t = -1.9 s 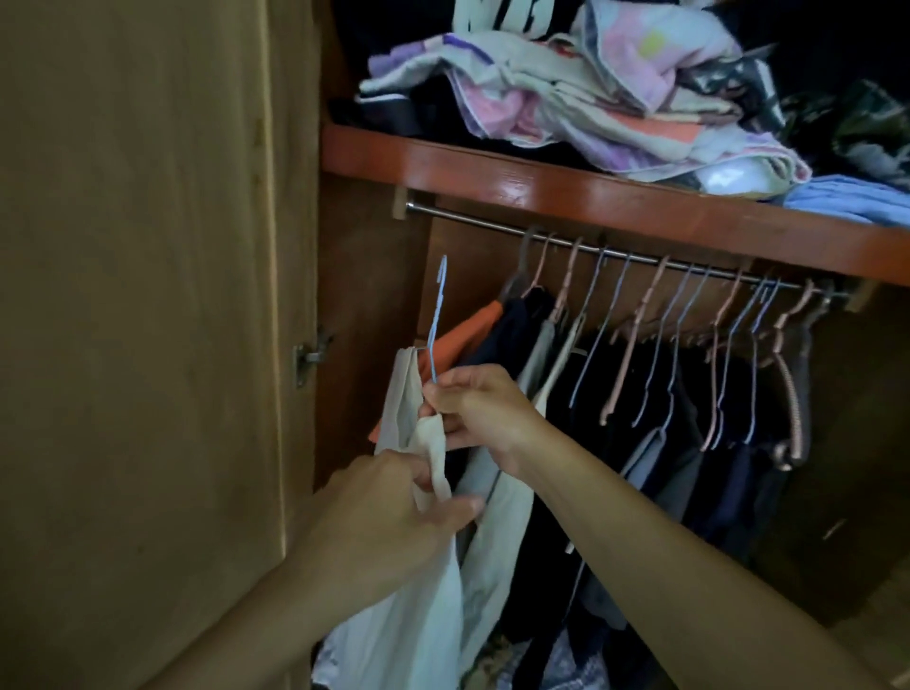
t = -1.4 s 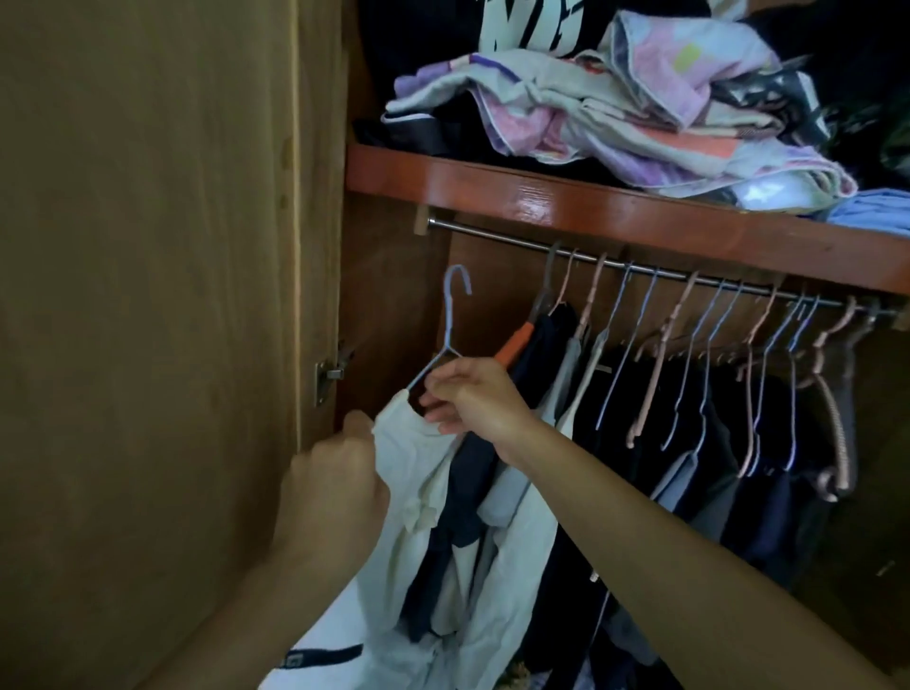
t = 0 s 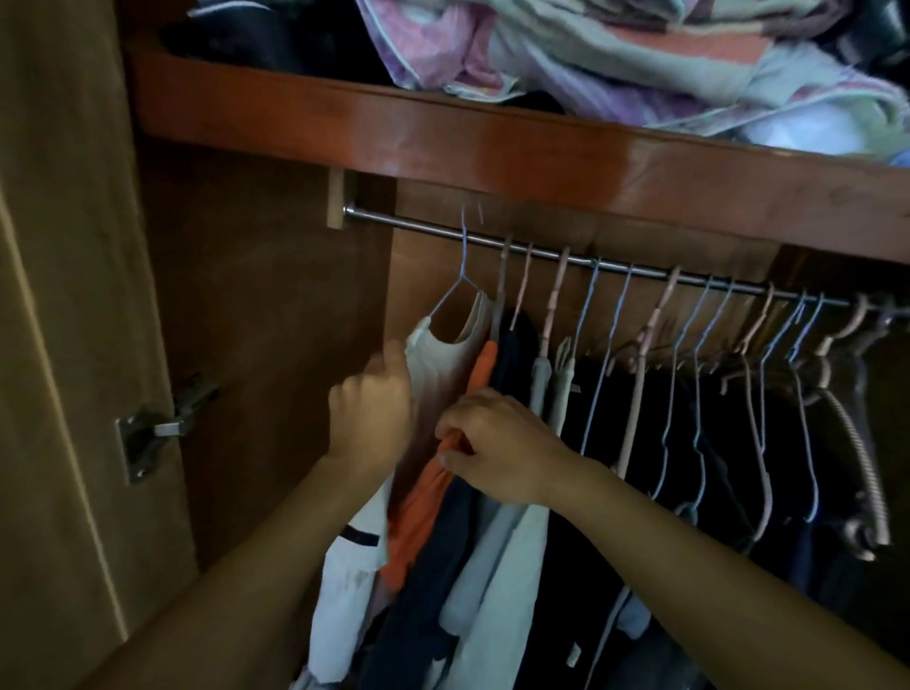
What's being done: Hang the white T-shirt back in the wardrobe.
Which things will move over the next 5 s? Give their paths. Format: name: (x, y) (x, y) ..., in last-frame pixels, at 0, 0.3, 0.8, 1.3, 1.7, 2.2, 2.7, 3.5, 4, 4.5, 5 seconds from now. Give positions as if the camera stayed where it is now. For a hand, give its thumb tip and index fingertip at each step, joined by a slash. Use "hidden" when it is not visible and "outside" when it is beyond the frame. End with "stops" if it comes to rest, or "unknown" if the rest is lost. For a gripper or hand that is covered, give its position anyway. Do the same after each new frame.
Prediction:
beige T-shirt with yellow patch on a hanger: (387, 491) (385, 526) (403, 550) (419, 432) (419, 432) (419, 432) hidden hidden hidden hidden hidden
left hand: (379, 396)/(387, 368) (386, 440)/(393, 403) (445, 415)/(455, 383) (498, 533)/(483, 484) (583, 615)/(579, 533) outside unknown
right hand: (435, 450)/(435, 434) (433, 455)/(438, 441) (451, 468)/(455, 463) (563, 518)/(553, 480) (701, 630)/(704, 580) outside unknown

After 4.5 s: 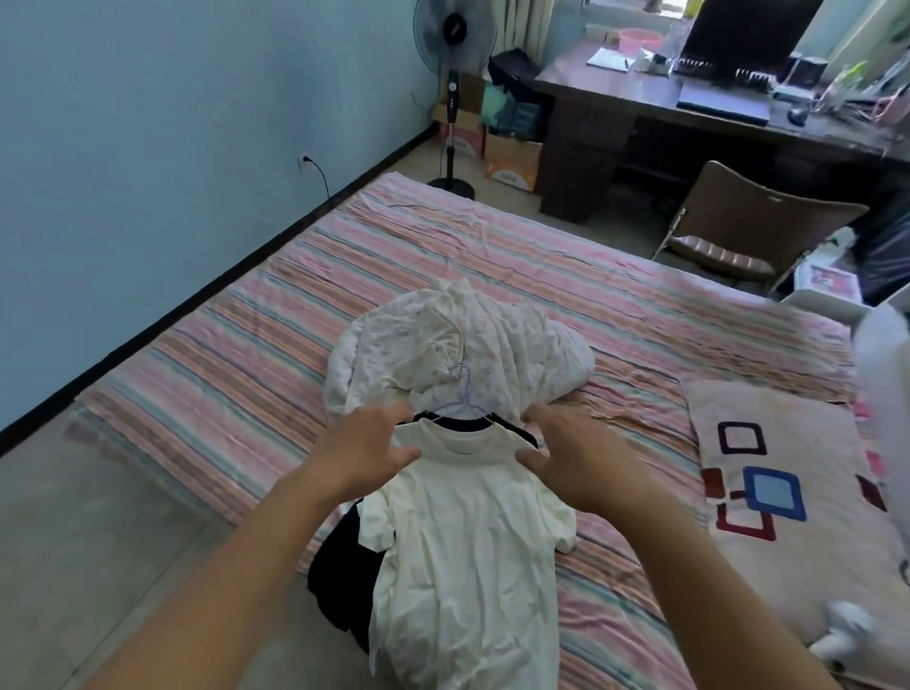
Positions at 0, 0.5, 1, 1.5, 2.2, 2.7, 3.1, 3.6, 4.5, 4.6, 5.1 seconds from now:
plain cream-white T-shirt on a hanger: (466, 555) (466, 555) (463, 529) (466, 534) (460, 501) (420, 530) (333, 619) outside hidden hidden hidden
left hand: (424, 447)/(415, 412) (435, 408)/(428, 393) (423, 429)/(419, 420) (424, 431)/(421, 425) (393, 413)/(402, 406) (346, 425)/(346, 431) (207, 441)/(201, 460) outside unknown
right hand: (513, 446)/(521, 418) (514, 410)/(516, 393) (501, 426)/(498, 419) (498, 426)/(494, 427) (486, 399)/(486, 401) (461, 400)/(458, 404) (399, 385)/(380, 392) (36, 321)/(23, 351) unknown

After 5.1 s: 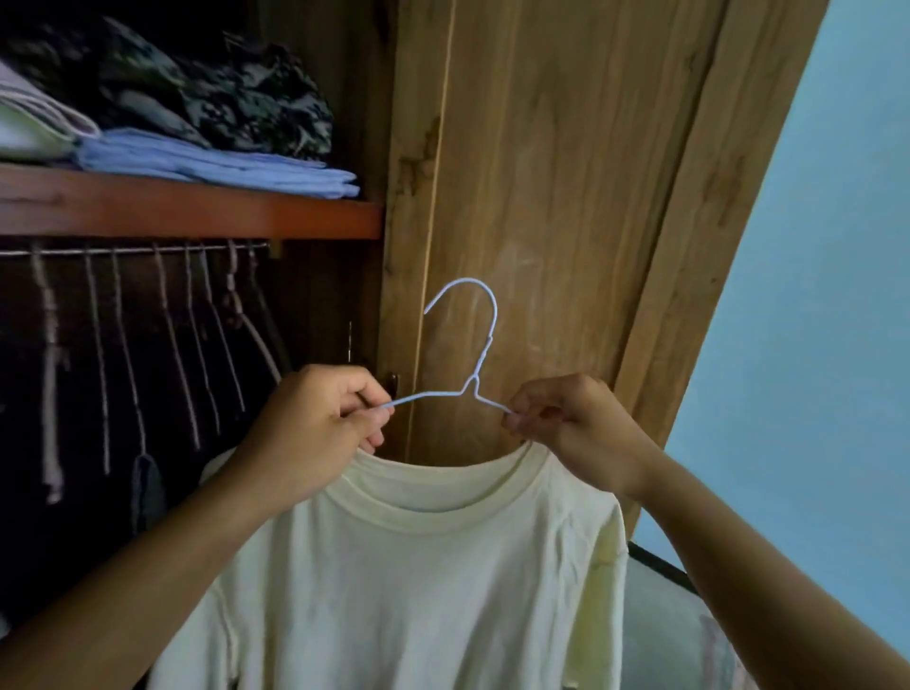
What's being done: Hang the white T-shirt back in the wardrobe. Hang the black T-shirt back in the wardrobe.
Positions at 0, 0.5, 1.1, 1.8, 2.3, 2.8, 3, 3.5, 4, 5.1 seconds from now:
plain cream-white T-shirt on a hanger: (419, 598) (288, 595) outside outside hidden outside outside outside outside outside
left hand: (381, 408)/(389, 416) (196, 419)/(203, 426) outside outside outside outside outside outside outside (205, 511)/(179, 468)
right hand: (510, 421)/(509, 432) (347, 398)/(326, 398) (69, 488)/(36, 497) outside outside outside outside outside outside (266, 478)/(243, 449)

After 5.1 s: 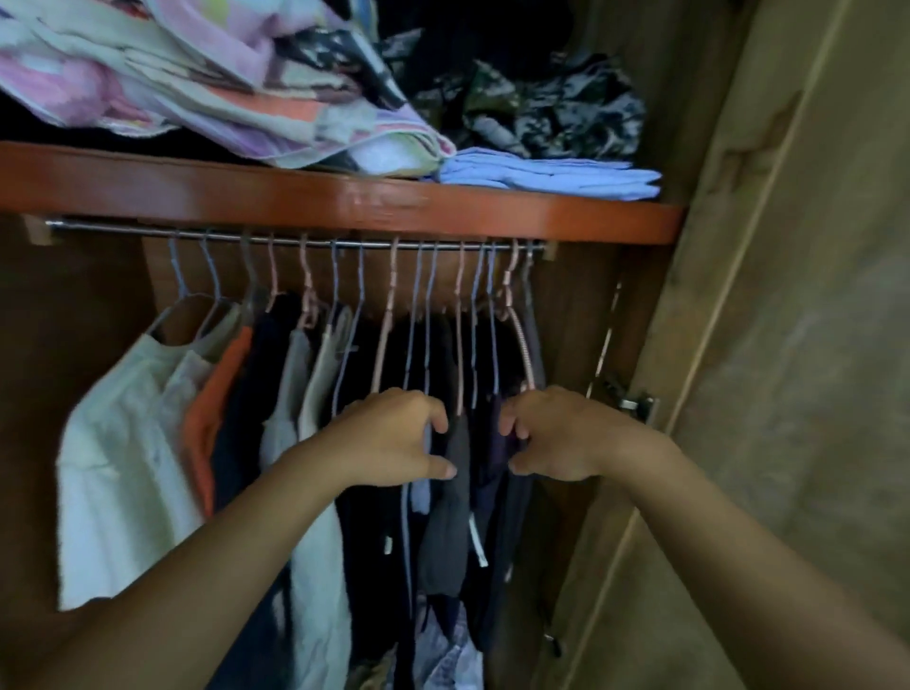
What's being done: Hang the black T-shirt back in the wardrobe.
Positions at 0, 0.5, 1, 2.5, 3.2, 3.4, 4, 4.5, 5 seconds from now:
left hand: (459, 470)/(446, 427) (654, 535)/(638, 470) (805, 632)/(800, 570) unknown
right hand: (509, 461)/(494, 428) (694, 540)/(674, 490) (878, 602)/(861, 555) unknown

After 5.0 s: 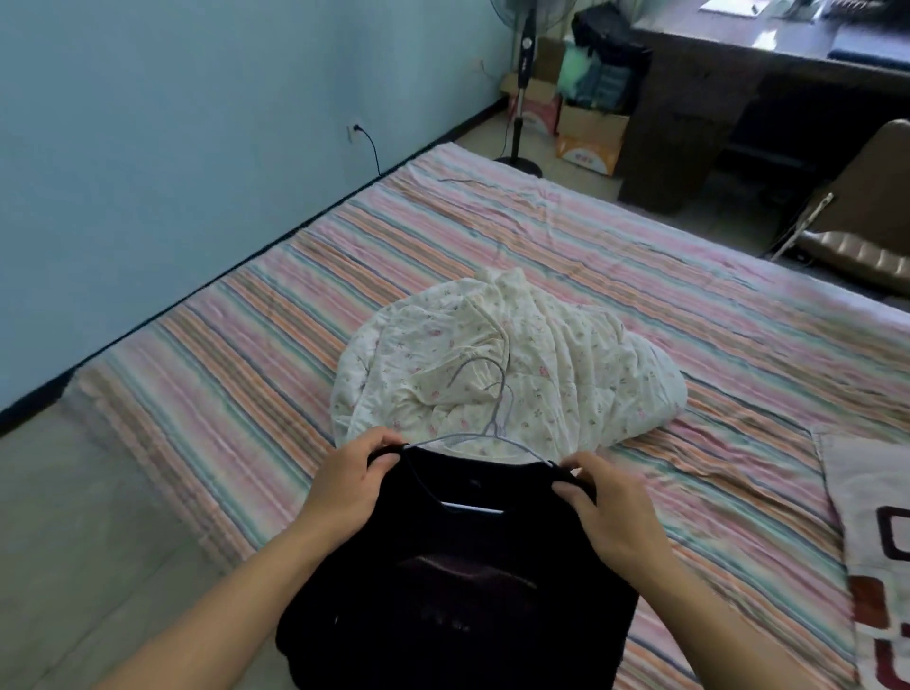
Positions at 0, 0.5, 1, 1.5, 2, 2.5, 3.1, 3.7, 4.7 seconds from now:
black ANTA T-shirt on a hanger: (458, 590) outside hidden hidden hidden hidden hidden hidden hidden
left hand: (395, 454)/(409, 448) (142, 590)/(150, 596) unknown
right hand: (556, 484)/(557, 477) (471, 597)/(462, 612) unknown

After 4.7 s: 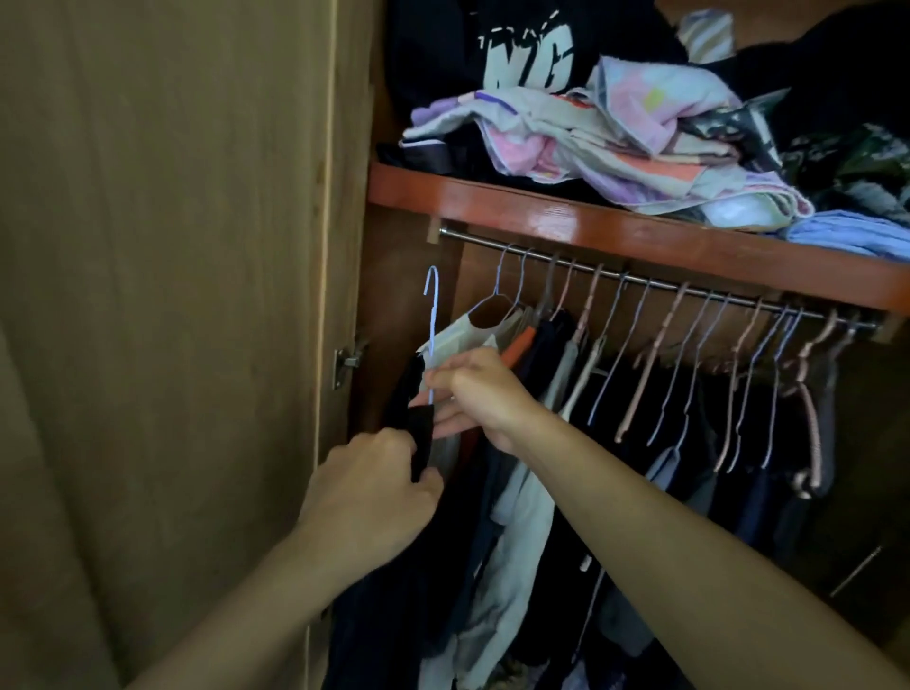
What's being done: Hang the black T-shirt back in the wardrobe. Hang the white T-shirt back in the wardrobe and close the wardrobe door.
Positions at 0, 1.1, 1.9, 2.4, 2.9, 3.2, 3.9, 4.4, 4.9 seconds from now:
beige T-shirt with yellow patch on a hanger: (509, 327) (438, 463) (458, 471) (470, 468) (476, 462) (477, 456) (492, 377) stops
plain cream-white T-shirt on a hanger: (452, 344) (424, 405) (460, 422) (466, 426) (477, 418) (475, 417) (470, 411) stops
black ANTA T-shirt on a hanger: (381, 590) (367, 505) (395, 476) (425, 456) (440, 442) (432, 452) (432, 485) stops
left hand: (437, 459)/(409, 478) (347, 423)/(339, 445) (384, 379)/(379, 383) (444, 333)/(442, 339) (466, 315)/(463, 319) (463, 333)/(458, 338) (484, 364)/(483, 356) (564, 450)/(562, 415) (748, 638)/(778, 560)
right hand: (423, 375)/(421, 382) (430, 359)/(410, 328) (479, 383)/(474, 389) (497, 381)/(477, 389) (495, 382)/(475, 387) (492, 379)/(476, 386) (540, 383)/(539, 372) (630, 461)/(627, 424) outside/(861, 638)

